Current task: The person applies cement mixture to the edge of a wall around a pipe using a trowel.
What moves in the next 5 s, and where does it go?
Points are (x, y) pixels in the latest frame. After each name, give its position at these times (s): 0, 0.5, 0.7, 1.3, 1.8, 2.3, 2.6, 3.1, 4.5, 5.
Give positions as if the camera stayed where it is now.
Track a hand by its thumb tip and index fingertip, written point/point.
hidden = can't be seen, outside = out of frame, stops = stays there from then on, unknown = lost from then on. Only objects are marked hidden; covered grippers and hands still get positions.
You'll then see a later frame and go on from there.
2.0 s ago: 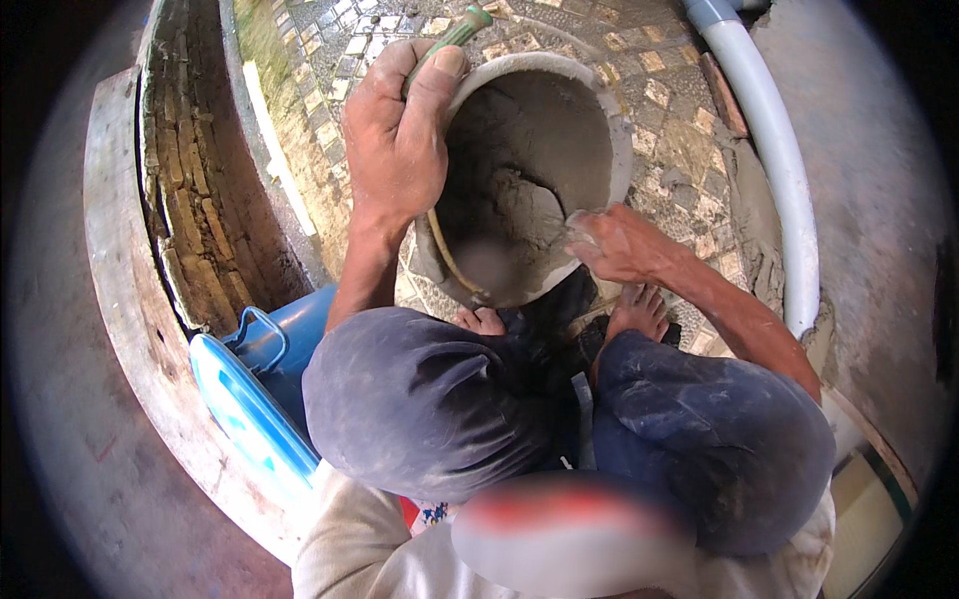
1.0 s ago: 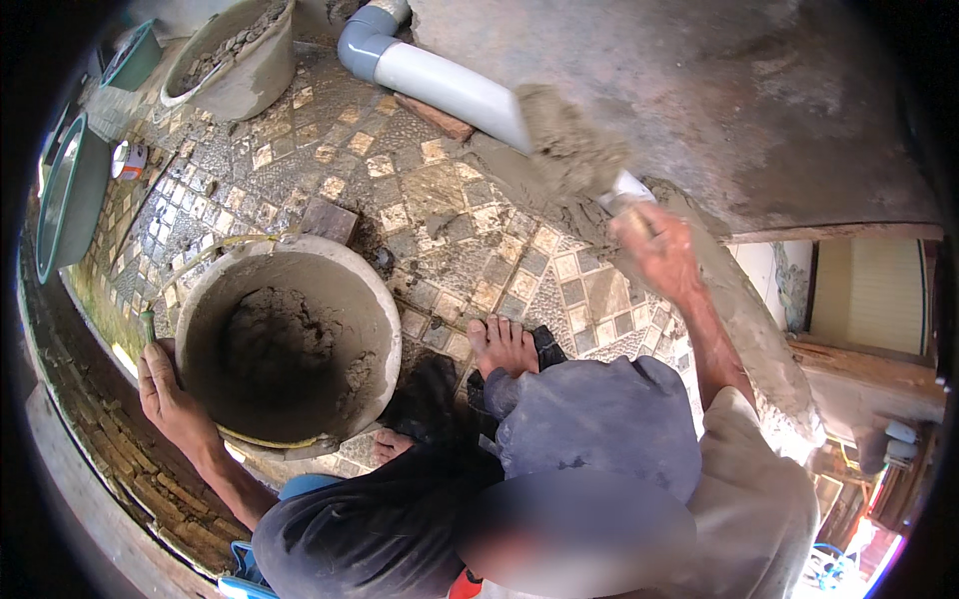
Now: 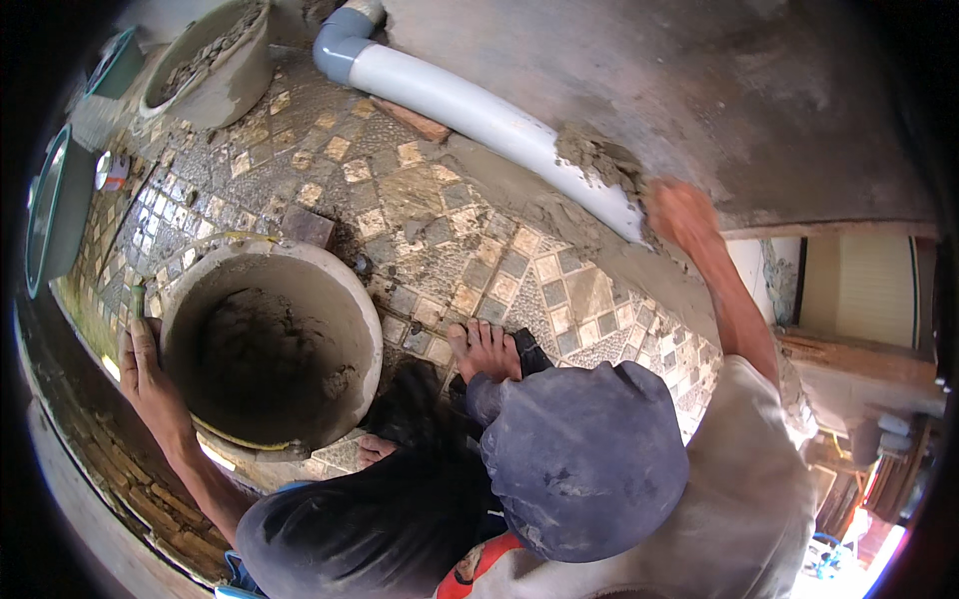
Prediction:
grey cement bucket with green handle: (270, 349) (271, 346) (270, 347) (266, 349) (267, 347) (267, 348) (266, 346) (267, 348) (264, 392) (270, 390)
metal trowel with wooden handle: (620, 168) (633, 178) (625, 171) (634, 189) (619, 165) (629, 172) (638, 168) (626, 169) (280, 358) (347, 330)
left hand: (134, 322)/(154, 319) (130, 322)/(152, 321) (130, 319)/(152, 318) (128, 327)/(148, 326) (131, 322)/(146, 311) (128, 331)/(148, 329) (124, 328)/(147, 327) (128, 340)/(148, 334) (191, 333)/(198, 325) (189, 343)/(201, 339)
right hand: (651, 200)/(656, 192) (659, 207)/(663, 195) (655, 201)/(660, 190) (661, 225)/(664, 208) (638, 189)/(643, 181) (654, 194)/(661, 193) (666, 209)/(673, 202) (666, 199)/(670, 190) (330, 353)/(327, 335) (387, 327)/(388, 311)

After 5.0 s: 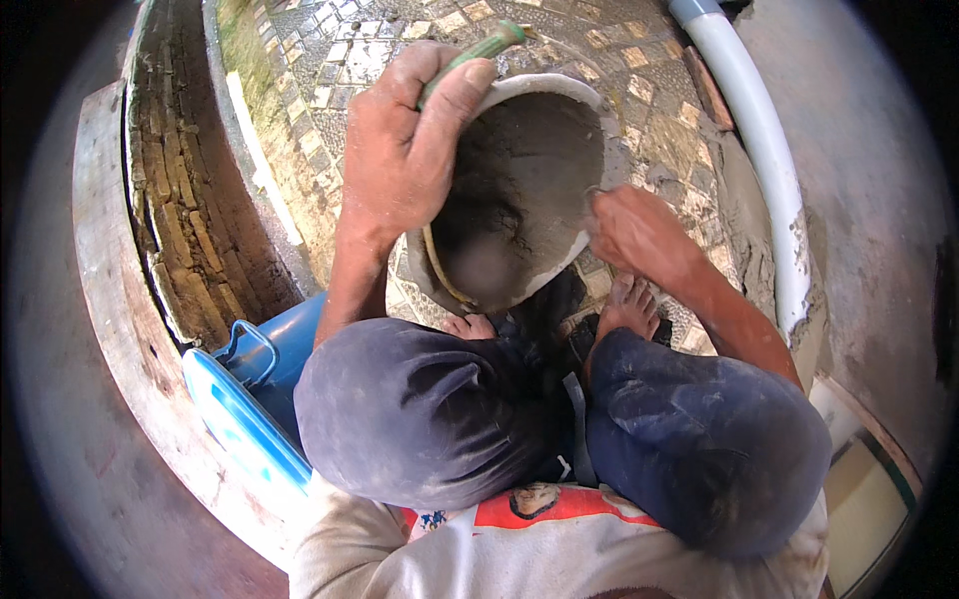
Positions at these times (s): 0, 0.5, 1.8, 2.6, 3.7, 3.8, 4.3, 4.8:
grey cement bucket with green handle: (512, 192) (510, 178) (485, 146) (498, 143) (496, 144) stops
metal trowel with wooden handle: (554, 202) (497, 220) (853, 184) (804, 174) (800, 169) (807, 169) (813, 179) (809, 168)
left hand: (470, 72)/(465, 84) (412, 54)/(425, 74) (316, 49)/(346, 76) (351, 22)/(375, 49) (342, 27)/(368, 55) (341, 31)/(367, 59) (341, 36)/(365, 54) (334, 30)/(360, 60)
right hand: (597, 229)/(605, 217) (523, 260)/(534, 247) (828, 245)/(834, 238) (809, 218)/(817, 209) (807, 219)/(810, 211) (813, 220)/(816, 214) (816, 221)/(820, 220) (818, 218)/(823, 217)

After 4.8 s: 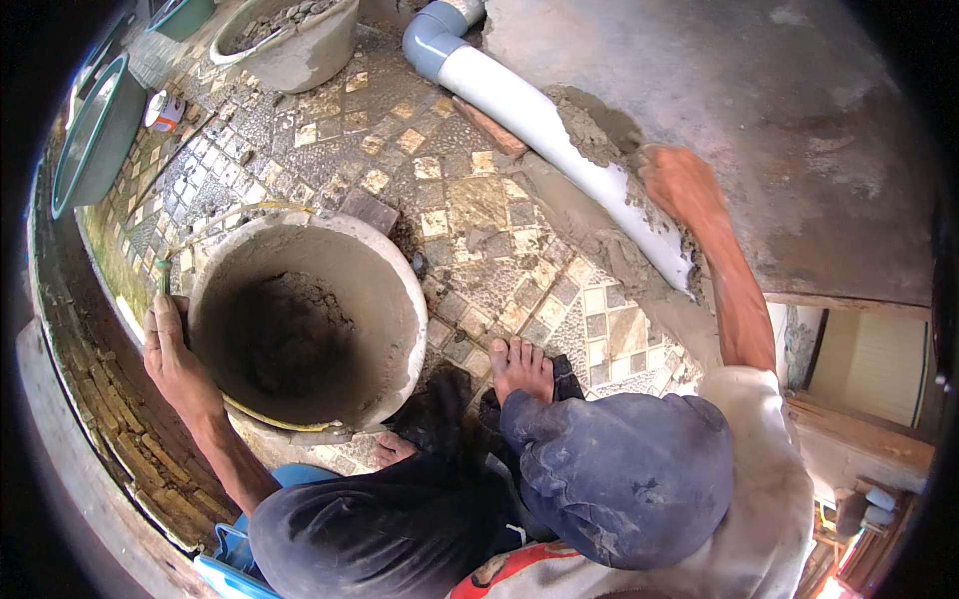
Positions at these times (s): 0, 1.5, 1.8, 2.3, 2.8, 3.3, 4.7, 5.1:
grey cement bucket with green handle: (307, 322) (316, 317) (323, 323) (331, 322) (311, 366) (318, 368) (349, 307) (298, 337)
metal trowel with wooden handle: (620, 132) (605, 173) (602, 166) (408, 260) (346, 301) (386, 300) (353, 353) (515, 244)
left hand: (158, 297)/(188, 304) (161, 296)/(190, 307) (170, 280)/(200, 297) (219, 244)/(234, 259) (210, 310)/(226, 316) (220, 311)/(236, 315) (207, 332)/(197, 310) (151, 325)/(177, 316)
right hand: (653, 172)/(660, 166) (618, 208)/(604, 220) (613, 193)/(600, 208) (484, 291)/(482, 272) (407, 321)/(397, 304) (425, 301)/(412, 280) (393, 381)/(391, 358) (572, 311)/(565, 298)

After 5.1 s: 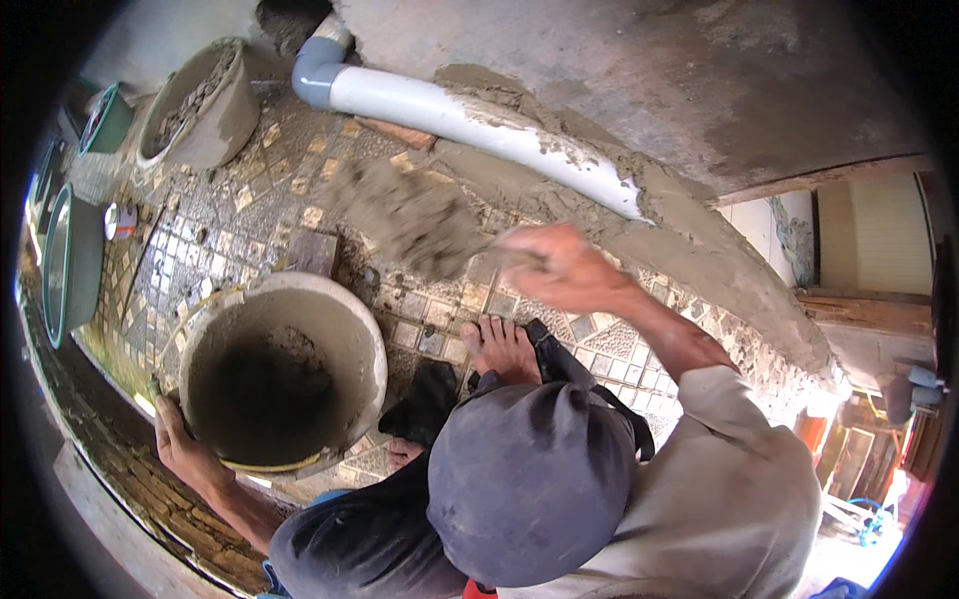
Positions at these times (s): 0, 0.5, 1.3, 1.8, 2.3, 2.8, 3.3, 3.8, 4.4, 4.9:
grey cement bucket with green handle: (282, 374) (247, 342) (274, 266) (280, 273) (292, 278) (313, 284) (304, 306) (288, 279) (279, 256) (287, 258)
metal trowel with wooden handle: (432, 231) (652, 132) (323, 227) (300, 279) (350, 271) (365, 214) (351, 285) (300, 318) (397, 258) (643, 229)
left hand: (158, 402)/(179, 388) (99, 344)/(121, 329) (177, 184)/(187, 183) (228, 177)/(224, 166) (226, 191)/(224, 178) (278, 193)/(263, 179) (241, 237)/(246, 225) (181, 241)/(193, 237) (161, 227)/(178, 217) (150, 232)/(161, 220)
right hand: (505, 275)/(499, 264) (678, 197)/(685, 183) (390, 244)/(378, 221) (352, 305)/(338, 293) (394, 282)/(377, 266) (391, 247)/(397, 244) (386, 303)/(391, 287) (340, 341)/(351, 326) (466, 307)/(461, 273) (671, 241)/(666, 255)

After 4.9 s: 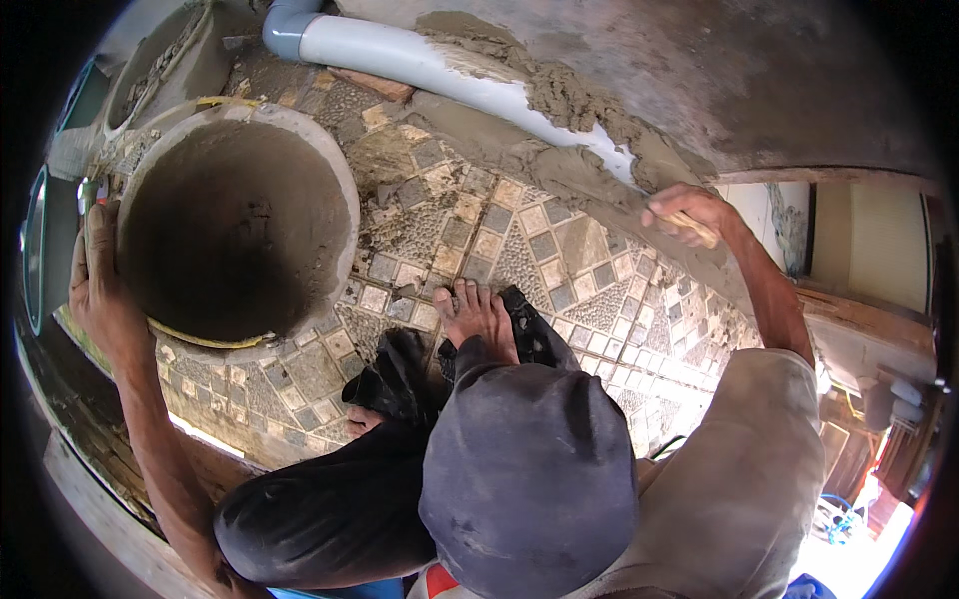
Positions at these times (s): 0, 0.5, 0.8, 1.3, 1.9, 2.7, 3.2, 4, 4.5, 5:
grey cement bucket with green handle: (237, 228) (237, 227) (245, 225) (243, 235) (242, 236) (246, 234) (248, 233) (256, 241) (253, 246) (248, 256)
metal trowel with wooden handle: (629, 198) (619, 235) (588, 193) (605, 185) (651, 193) (653, 200) (649, 178) (595, 109) (687, 194) (671, 203)
left hand: (96, 219)/(109, 202) (96, 202)/(107, 187) (106, 199)/(123, 187) (105, 205)/(117, 192) (106, 238)/(108, 196) (111, 217)/(113, 192) (119, 203)/(118, 180) (140, 188)/(141, 177) (139, 189)/(135, 174) (141, 185)/(158, 171)
right hand: (659, 213)/(653, 228) (629, 282)/(638, 267) (600, 234)/(608, 219) (624, 227)/(640, 215) (673, 234)/(690, 219) (681, 236)/(694, 229) (677, 218)/(688, 209) (627, 139)/(642, 148) (702, 219)/(712, 230) (671, 220)/(670, 237)

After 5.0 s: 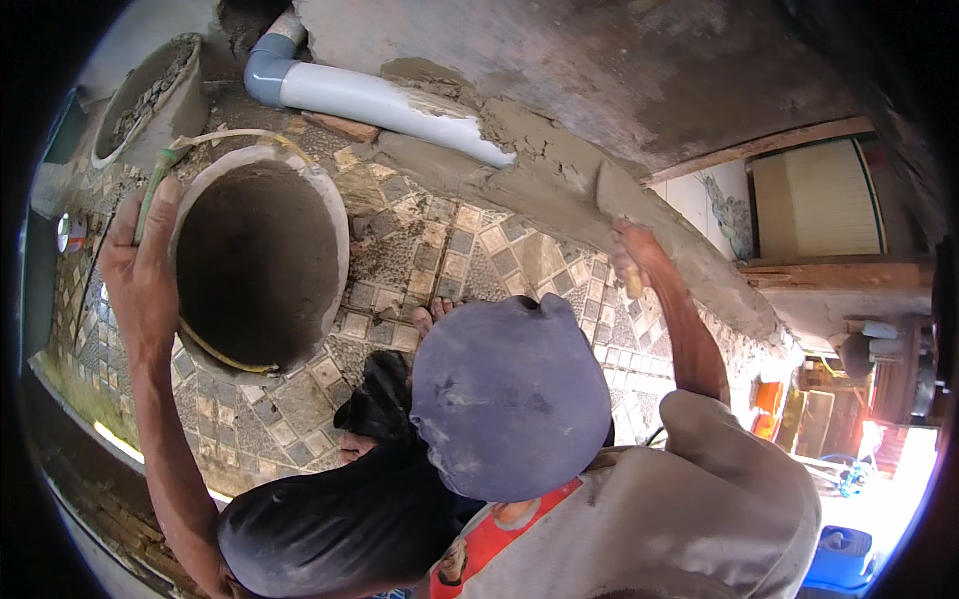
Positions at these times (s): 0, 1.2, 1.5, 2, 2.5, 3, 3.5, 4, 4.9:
metal trowel with wooden handle: (614, 207) (656, 232) (653, 230) (515, 153) (603, 178) (595, 240) (581, 192) (577, 228) (519, 211)
left hand: (167, 183)/(174, 180) (169, 219)/(155, 201) (169, 199)/(173, 190) (176, 188)/(172, 185) (163, 206)/(157, 195) (148, 218)/(141, 197) (136, 207)/(134, 187) (144, 218)/(137, 194) (141, 195)/(142, 190)
right hand: (617, 221)/(617, 236) (666, 259)/(669, 262) (651, 249)/(647, 260) (519, 173)/(521, 193) (623, 192)/(630, 203) (630, 273)/(632, 258) (621, 202)/(624, 193) (616, 238)/(617, 227) (565, 237)/(559, 223)

